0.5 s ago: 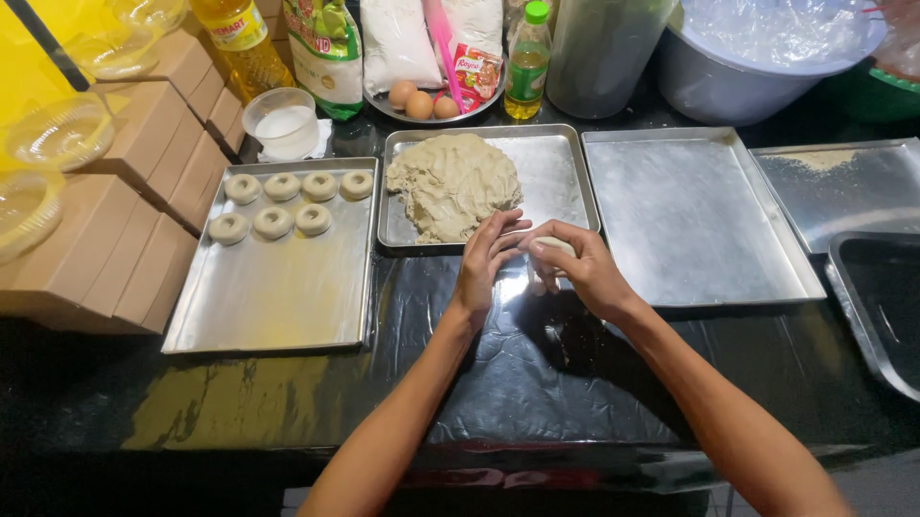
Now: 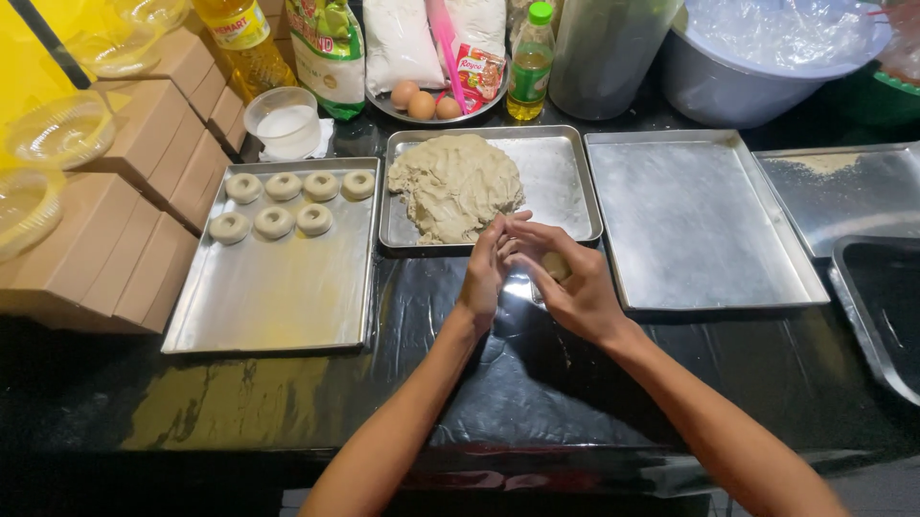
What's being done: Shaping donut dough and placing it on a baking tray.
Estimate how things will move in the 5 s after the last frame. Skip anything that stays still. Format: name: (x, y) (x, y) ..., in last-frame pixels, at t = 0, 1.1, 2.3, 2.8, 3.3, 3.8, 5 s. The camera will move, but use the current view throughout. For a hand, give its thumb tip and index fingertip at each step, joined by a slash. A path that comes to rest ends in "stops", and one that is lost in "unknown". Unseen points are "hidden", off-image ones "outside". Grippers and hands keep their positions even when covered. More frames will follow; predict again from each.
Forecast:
small piece of donut dough: (555, 266) (539, 281) (494, 272) (506, 263) (525, 252) (545, 240) (546, 252)
left hand: (492, 219)/(529, 215) (507, 239)/(582, 257) (476, 214)/(495, 281) (474, 216)/(518, 250) (484, 217)/(521, 221) (469, 211)/(508, 215) (487, 217)/(516, 218)
right hand: (522, 264)/(518, 228) (550, 236)/(547, 179) (538, 242)/(535, 226) (517, 254)/(514, 224) (551, 225)/(550, 224) (549, 232)/(527, 219) (523, 253)/(521, 257)

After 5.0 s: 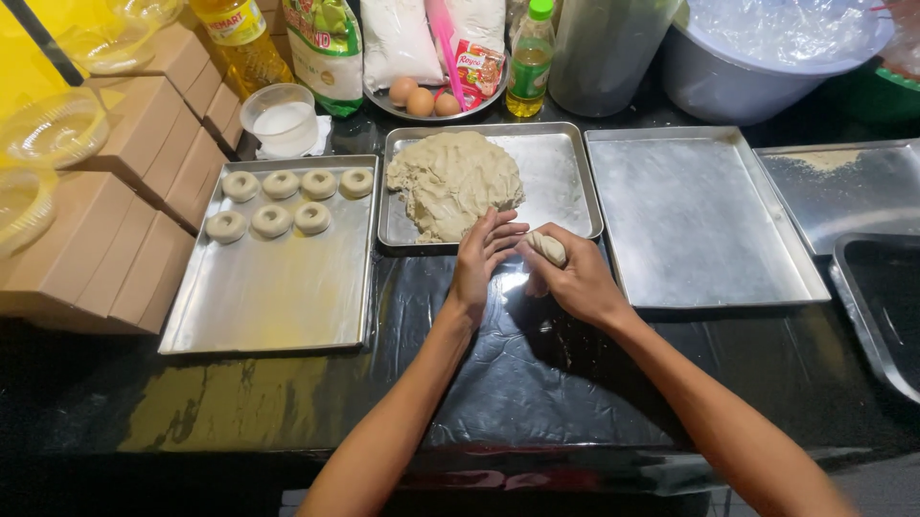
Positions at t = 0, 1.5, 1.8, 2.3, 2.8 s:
left hand: (487, 213)/(516, 214) (488, 220)/(576, 234) (500, 226)/(591, 246) (535, 241)/(560, 241) (494, 215)/(510, 266)
right hand: (522, 249)/(521, 253) (475, 306)/(470, 230) (525, 267)/(508, 206) (532, 230)/(539, 192) (553, 219)/(545, 203)

